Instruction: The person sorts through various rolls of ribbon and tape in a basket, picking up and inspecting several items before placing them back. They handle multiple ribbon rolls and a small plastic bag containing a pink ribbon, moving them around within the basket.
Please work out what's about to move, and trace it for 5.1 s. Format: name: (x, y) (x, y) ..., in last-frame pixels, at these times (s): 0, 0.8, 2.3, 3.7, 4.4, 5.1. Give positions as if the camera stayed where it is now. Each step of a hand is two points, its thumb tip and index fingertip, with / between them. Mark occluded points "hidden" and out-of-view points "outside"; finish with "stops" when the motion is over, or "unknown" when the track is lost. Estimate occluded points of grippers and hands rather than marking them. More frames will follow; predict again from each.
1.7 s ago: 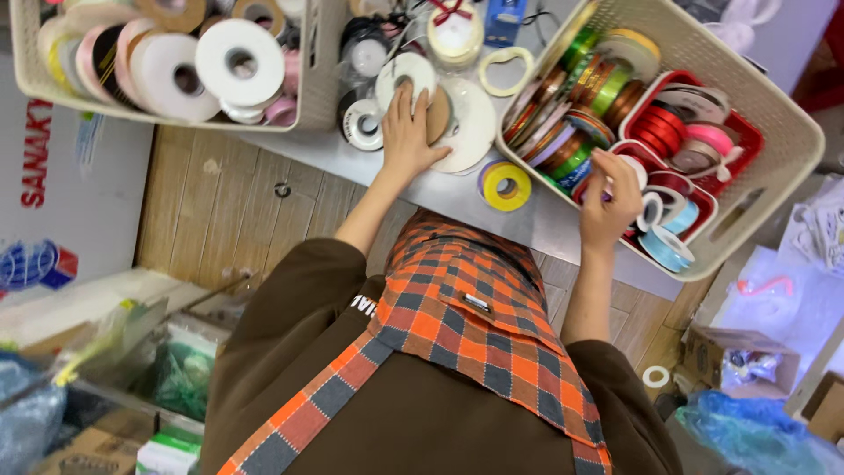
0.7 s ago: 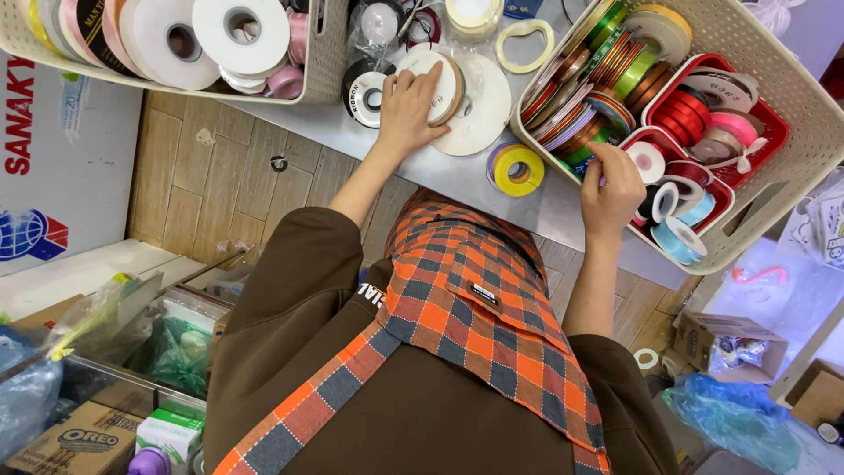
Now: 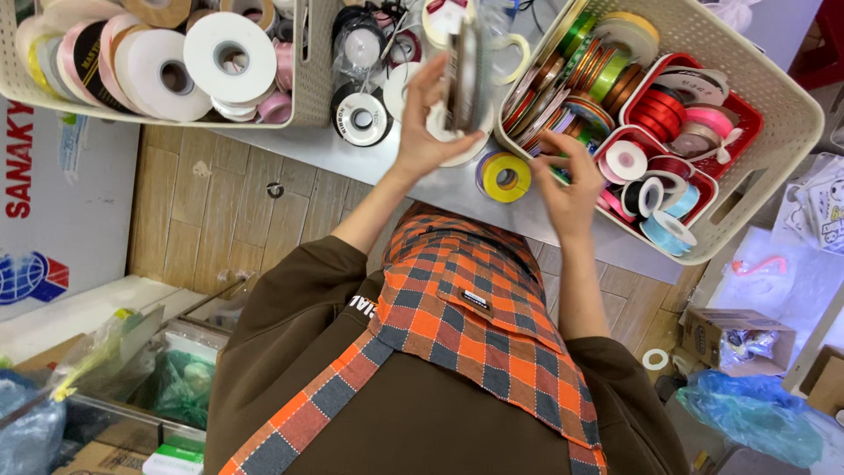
stack of white and brown ribbon spools: (462, 77) (514, 140) (477, 126) (553, 131) (623, 66) (588, 25)
green checked ribbon roll in plastic: (483, 77) (541, 133) (594, 35) (567, 32) stops
left hand: (480, 138)/(437, 59) (507, 190)/(506, 124) (477, 148)/(465, 104) (541, 163)/(553, 113) (510, 129)/(517, 96) (440, 122)/(437, 94)
right hand: (534, 157)/(550, 130) (516, 174)/(549, 123) (619, 24)/(604, 29) (580, 146)/(614, 66) (655, 59)/(697, 40) (594, 14)/outside

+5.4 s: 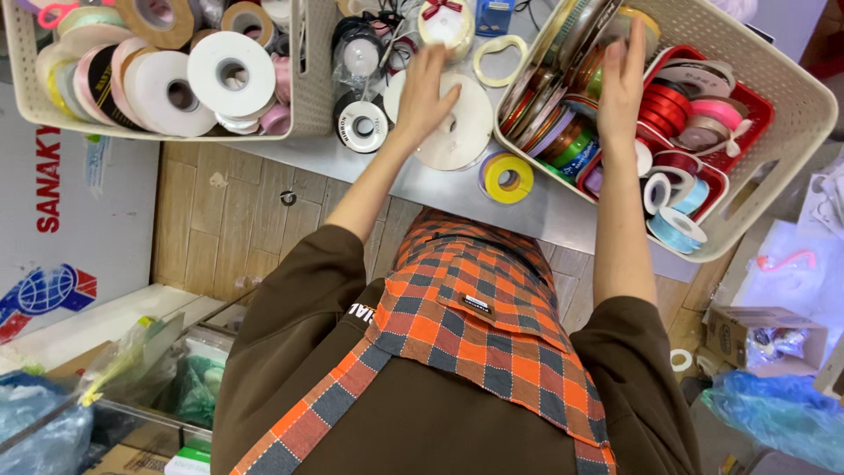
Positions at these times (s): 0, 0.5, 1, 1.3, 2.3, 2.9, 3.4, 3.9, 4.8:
wide cream ribbon roll in plastic: (446, 26) (460, 22) (524, 77) (574, 120) (601, 157) (603, 153) (603, 155) (590, 154) (596, 158)
large flat white spool: (454, 123) (454, 123) (454, 123) (454, 123) (454, 123) (454, 123) (454, 123) (454, 123) (619, 77)
left hand: (458, 88)/(453, 54) (467, 40)/outside unknown
right hand: (614, 50)/(637, 18) (653, 201)/(678, 182) (683, 203)/(698, 190) (558, 163)/(614, 113) (601, 185)/(642, 151) (595, 199)/(643, 149) (582, 189)/(636, 129) (578, 183)/(630, 135) (582, 174)/(648, 137)

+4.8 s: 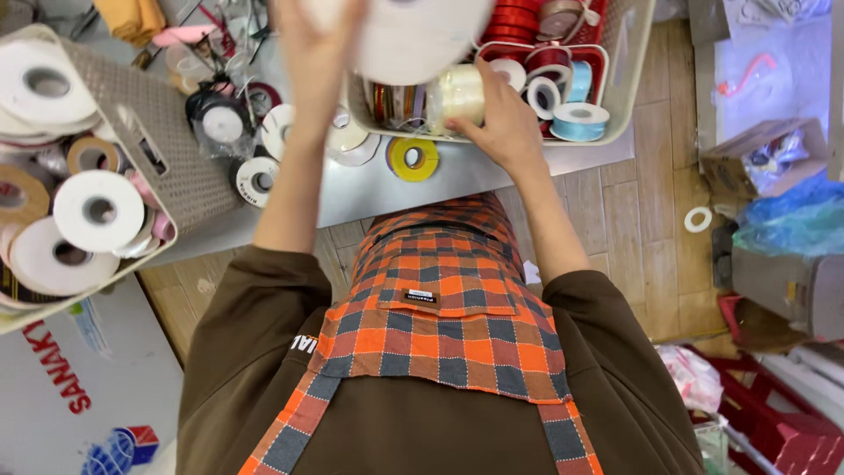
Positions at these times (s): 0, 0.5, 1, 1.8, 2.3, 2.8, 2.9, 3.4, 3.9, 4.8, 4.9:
large flat white spool: (402, 24) (525, 26) (618, 27) stops
pale pink ribbon spool: (346, 129) (346, 129) (346, 129) (340, 122) (338, 119) (337, 133) (325, 122) hidden hidden (410, 10) (410, 10)
yellow ribbon rolls: (413, 157) (413, 157) (413, 157) (413, 157) (413, 157) (413, 157) (413, 157) (413, 157) (413, 157) (413, 179) (408, 185)
purple ribbon rolls: (371, 165) (371, 165) (371, 165) (371, 165) (371, 165) (371, 165) (371, 165) hidden hidden (417, 200) (415, 192)
right hand: (446, 122)/(483, 56) (448, 118)/(487, 62) (456, 109)/(482, 70) (476, 101)/(495, 73) (473, 96)/(482, 72) (473, 98)/(484, 74) (474, 97)/(484, 73) (472, 101)/(483, 75) (479, 99)/(487, 79) (416, 187)/(427, 159) (412, 198)/(421, 162)

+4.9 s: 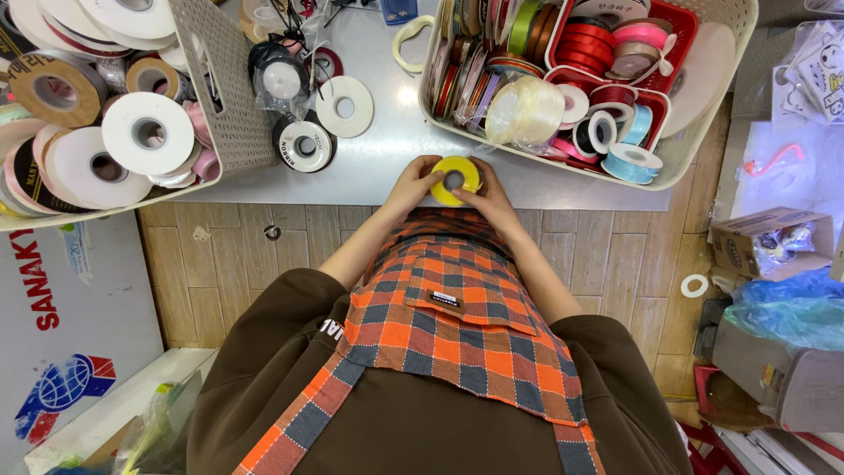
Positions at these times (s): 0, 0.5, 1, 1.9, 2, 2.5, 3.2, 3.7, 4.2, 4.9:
yellow ribbon rolls: (454, 181) (453, 97) (464, 51) (452, 86) (452, 75) (507, 82) (596, 93) (658, 74) (645, 84) (633, 83)
purple ribbon rolls: (457, 190) (467, 138) (483, 59) (469, 94) (470, 89) (453, 101) (619, 128) (683, 186) (727, 135) (632, 59)
left hand: (441, 172)/(441, 161) (433, 115)/(416, 77) (466, 71)/(451, 20) (456, 117)/(457, 47) (451, 109)/(452, 39) (428, 101)/(438, 47) (585, 116)/(616, 47) (643, 73)/(673, 49) (634, 72)/(649, 68) (604, 42)/(608, 37)
right hand: (457, 194)/(471, 162) (467, 113)/(481, 58) (467, 68)/(488, 24) (456, 118)/(478, 67) (453, 113)/(487, 61) (437, 132)/(471, 60) (597, 143)/(666, 112) (692, 195)/(734, 188) (731, 144)/(775, 131) (630, 79)/(658, 35)

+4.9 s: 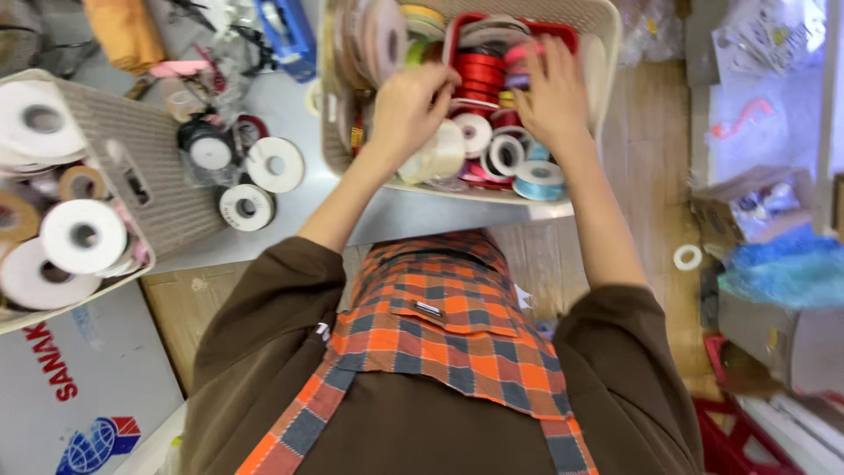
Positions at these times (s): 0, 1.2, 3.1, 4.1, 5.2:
small white ribbon spool: (274, 165) (280, 153) hidden (516, 44) (494, 41)
left hand: (450, 89)/(453, 85) (287, 208)/(243, 186) (501, 111)/(514, 89) (542, 131)/(541, 76) (362, 194)/(353, 174)
right hand: (518, 101)/(532, 57) (362, 208)/(356, 160) unknown

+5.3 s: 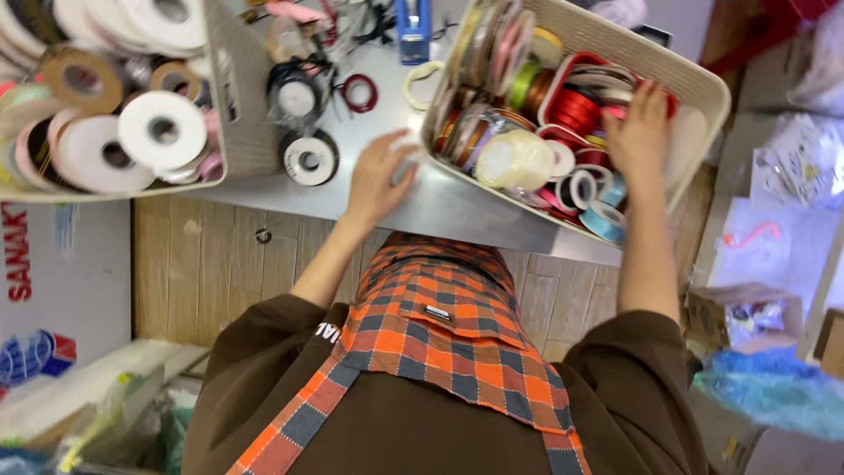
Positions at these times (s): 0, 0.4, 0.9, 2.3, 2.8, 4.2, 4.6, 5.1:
black lettered ribbon on white spool: (309, 161) (310, 163) (441, 184) (510, 76) stops
black and white cardboard spool disc: (322, 140) (322, 140) (322, 140) (312, 130) (365, 186) stops
small dark red ribbon roll: (359, 92) (359, 92) (359, 92) (359, 92) (355, 84) (593, 175) (550, 170) hidden
left hand: (410, 167)/(408, 149) (334, 179)/(289, 142) (450, 217)/(415, 149) (308, 148)/(307, 138) (355, 120)/(349, 95) (459, 237)/(473, 208) (475, 255)/(498, 228) (400, 163)/(401, 129)
right hand: (604, 115)/(650, 82) (583, 134)/(621, 98) (441, 209)/(465, 166) (507, 141)/(512, 119) (479, 182)/(479, 162) (599, 188)/(616, 172) (556, 164)/(578, 159) (562, 173)/(573, 175)

